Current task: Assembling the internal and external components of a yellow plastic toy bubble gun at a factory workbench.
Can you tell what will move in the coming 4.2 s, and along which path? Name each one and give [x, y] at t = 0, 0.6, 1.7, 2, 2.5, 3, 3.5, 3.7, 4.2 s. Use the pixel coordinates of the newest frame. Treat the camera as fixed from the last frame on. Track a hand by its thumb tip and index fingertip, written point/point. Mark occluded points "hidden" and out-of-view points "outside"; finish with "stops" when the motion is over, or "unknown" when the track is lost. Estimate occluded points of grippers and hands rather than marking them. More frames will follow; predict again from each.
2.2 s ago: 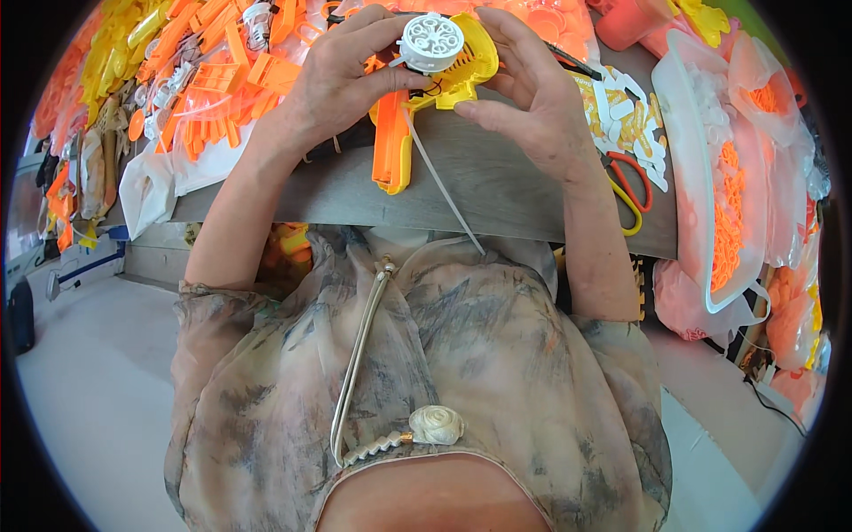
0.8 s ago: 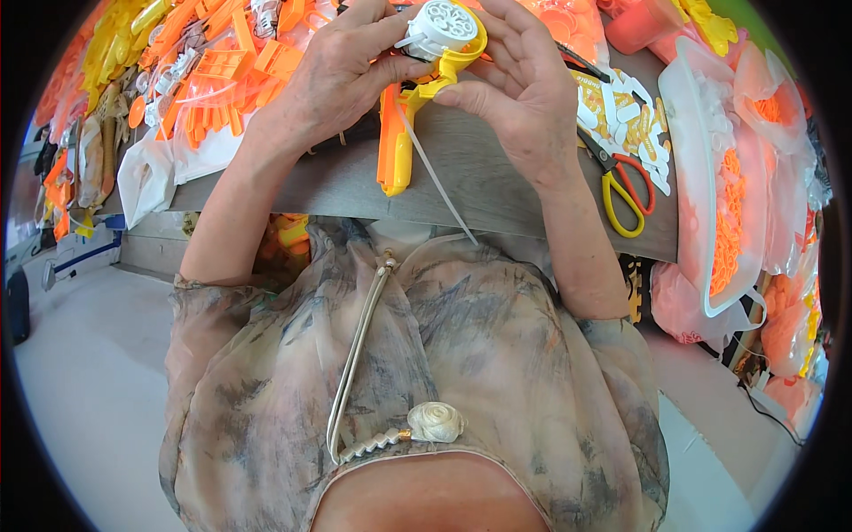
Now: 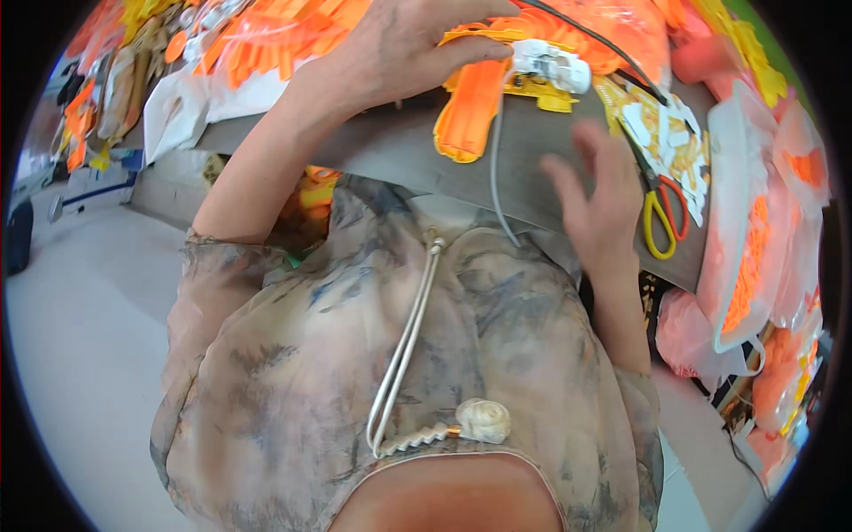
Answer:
yellow gun shell half with orange battery compartment: [482, 82] [486, 71] [484, 61] stops
clear plastic tube: [495, 173] [516, 140] [505, 166] [505, 167] [504, 167] [510, 166] [506, 163] [499, 117] [492, 129]
scissors with red and yellow handles: [654, 186] [654, 186] [653, 190] [608, 253] [554, 266] [548, 266] [562, 269] [628, 227] [667, 200]
left hand: [501, 61]/[525, 12] [461, 103]/[502, 54] [502, 206]/[503, 170] [501, 213]/[509, 187] [503, 215]/[511, 185] [513, 220]/[524, 200] [510, 227]/[518, 204] [468, 207]/[478, 174] [160, 114]/[154, 107]
right hand: [544, 167]/[570, 129] [549, 214]/[551, 204] [665, 229]/[676, 204] [590, 304]/[604, 214] [542, 302]/[539, 247] [524, 296]/[531, 236] [534, 287]/[548, 236] [605, 250]/[622, 201] [577, 200]/[581, 167]

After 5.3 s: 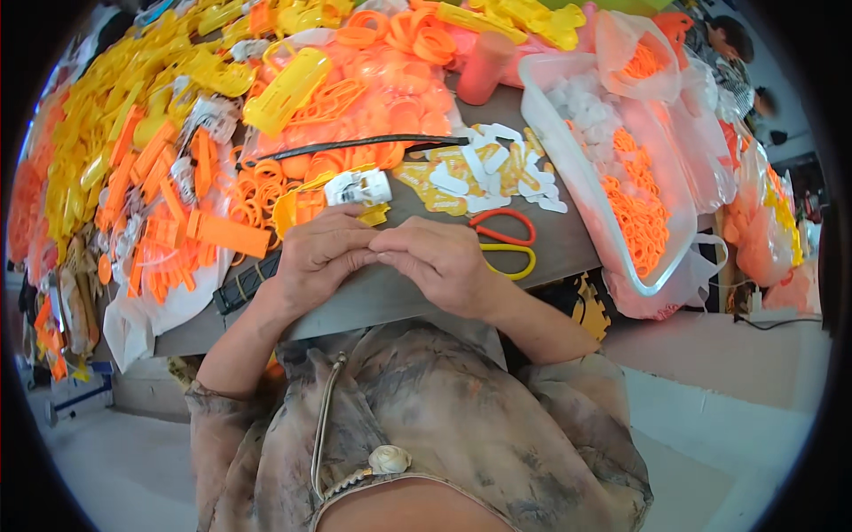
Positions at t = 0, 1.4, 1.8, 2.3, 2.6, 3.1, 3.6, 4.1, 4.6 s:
clear plastic tube: hidden [405, 195] [394, 200] [382, 200] [375, 209] [365, 225] [355, 241] [407, 216] [397, 214]
translucent round plastic cap: hidden [435, 175] [400, 188] [386, 189] [377, 193] [366, 194] [373, 229] [366, 209] [364, 208]
left hand: [378, 260]/[381, 239] [376, 210]/[375, 204] [370, 211]/[369, 212] [366, 208]/[364, 206] [362, 207]/[362, 204] [357, 211]/[355, 205] [373, 247]/[369, 208] [369, 227]/[365, 193] [369, 231]/[368, 193]
right hand: [391, 255]/[387, 231] [446, 168]/[428, 146] [409, 181]/[388, 165] [393, 186]/[380, 169] [390, 182]/[374, 169] [381, 183]/[364, 173] [388, 228]/[378, 225] [429, 222]/[426, 218] [380, 202]/[377, 212]

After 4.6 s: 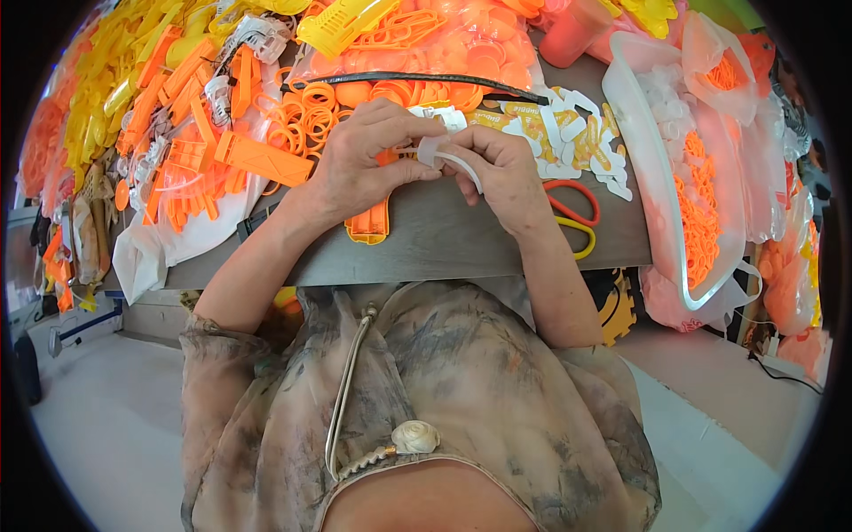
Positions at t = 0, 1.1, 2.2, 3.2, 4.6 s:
yellow gun shell half with orange battery compartment: [369, 206] [361, 218] [360, 194] [376, 180] [387, 169]
white bubble motor mechanism: [438, 120] [429, 136] [409, 141] [424, 136] [432, 127]
clear plastic tube: [461, 164] [443, 201] hidden [458, 191] [458, 191]
translucent round plastic cap: [430, 150] [432, 171] [429, 172] [448, 159] [448, 159]
left hand: [430, 178]/[436, 134] [425, 172]/[436, 156] [348, 180]/[350, 146] [397, 247]/[376, 183] [383, 220]/[371, 168]
right hand: [447, 147]/[441, 157] [453, 184]/[444, 162] [435, 180]/[451, 154] [687, 142]/[685, 135] [700, 134]/[694, 125]

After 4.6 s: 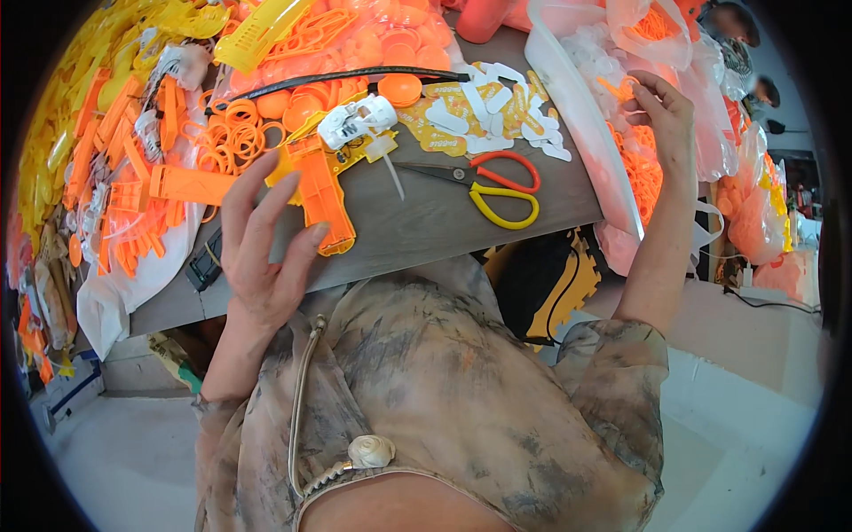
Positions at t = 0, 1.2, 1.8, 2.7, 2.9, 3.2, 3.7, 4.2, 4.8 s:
yellow gun shell half with orange battery compartment: [317, 173] [317, 173] [323, 180] [320, 177] [312, 178] [270, 201] [270, 201] [270, 201] [304, 175]
orange ring trigger: [618, 89] [347, 269] [342, 171] [347, 183] [341, 182] [302, 203] [302, 203] [302, 203] [343, 180]
black battery pack with rubber bands: [208, 263] [208, 263] [208, 263] [208, 263] [208, 263] [200, 256] [208, 254] [187, 177] [259, 87]
left hand: [318, 224]/[296, 174] [335, 270]/[330, 245] [343, 232]/[320, 157] [344, 214]/[345, 167] [339, 212]/[337, 167] [240, 246]/[219, 228] [231, 266]/[205, 240] [204, 152]/[225, 141] [288, 107]/[283, 74]
right hand: [638, 85]/[631, 78] [378, 270]/[370, 271] [377, 190]/[369, 182] [368, 193]/[370, 185] [369, 193]/[369, 182] [642, 524]/outside unknown

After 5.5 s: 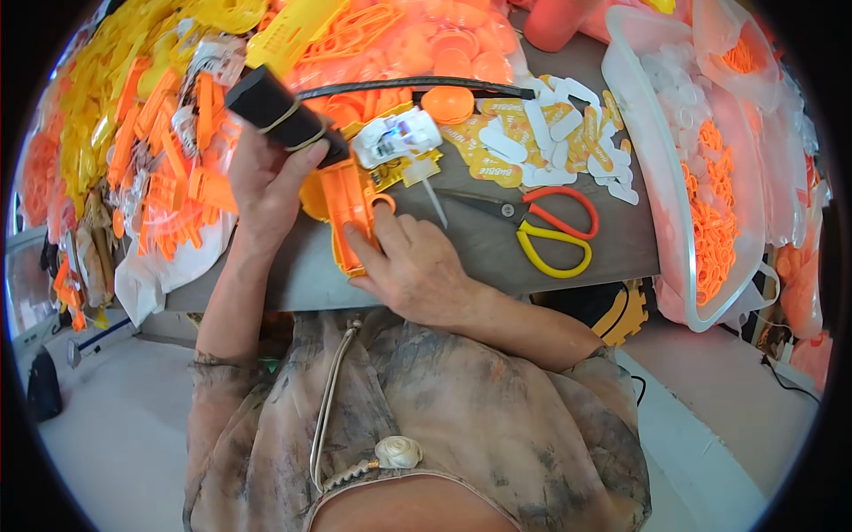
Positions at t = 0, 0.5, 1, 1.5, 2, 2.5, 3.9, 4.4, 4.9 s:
yellow gun shell half with orange battery compartment: [346, 190] [337, 197] [344, 188] [337, 185] [367, 184] [381, 188] [339, 234] [357, 225] [358, 224]
orange ring trigger: [381, 203] [367, 217] [381, 202] [379, 207] [379, 207] [379, 207] [379, 207] [386, 210] [387, 209]
black battery pack with rubber bands: [286, 117] [265, 137] [278, 258] [265, 241] [236, 262] stops
yellow vented gun shell half: [296, 32] [296, 32] [296, 32] [296, 32] [296, 32] [296, 32] [391, 134] [400, 149] [401, 149]
left hand: [317, 148]/[295, 107] [295, 155]/[279, 126] [274, 297]/[276, 245] [271, 254]/[265, 234] [378, 278]/[376, 237] [381, 284]/[383, 245] [345, 206]/[310, 134] [369, 204]/[342, 139] [365, 202]/[342, 138]
right hand: [364, 281]/[355, 225] [356, 282]/[351, 231] [364, 286]/[351, 235] [372, 256]/[358, 196] outside outside [419, 285]/[417, 272] [452, 256]/[453, 247] [439, 181]/[454, 143]

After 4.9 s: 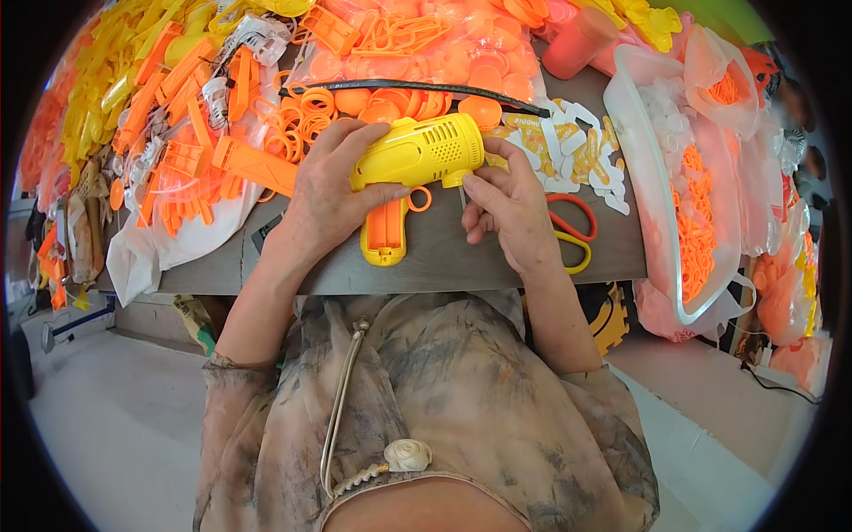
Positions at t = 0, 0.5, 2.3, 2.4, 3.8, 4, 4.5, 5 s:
yellow gun shell half with orange battery compartment: [386, 210] [384, 211] [357, 209] [362, 200] [314, 274] [328, 215] [324, 169] [323, 164]
white bubble motor mechanism: hidden hidden [475, 211] [481, 205] [170, 302] hidden hidden hidden
clear plastic tube: [463, 198] [459, 198] hidden hidden [361, 266] [315, 108] [303, 88] hidden
orange ring trigger: [418, 198] [415, 197] hidden hidden [355, 281] [317, 177] [316, 135] [314, 128]
yellow vented gun shell half: [419, 152] [418, 149] [380, 170] [380, 164] [273, 320] [270, 182] [276, 151] [277, 143]
round orange cap: [481, 112] [481, 112] [481, 112] [481, 112] [481, 112] [481, 112] [469, 123] [474, 132]
left hand: [396, 190]/[386, 127] [398, 194]/[375, 123] [228, 167]/[292, 117] [260, 181]/[296, 105] [295, 351]/[276, 192] [238, 220]/[277, 133] [267, 161]/[269, 119] [267, 155]/[269, 113]
right hand: [469, 177]/[479, 148] [454, 173]/[477, 132] [378, 242]/[439, 114] [381, 241]/[444, 111] [453, 308]/[415, 210] [401, 236]/[402, 184] [463, 136]/[480, 130] [476, 142]/[477, 115]

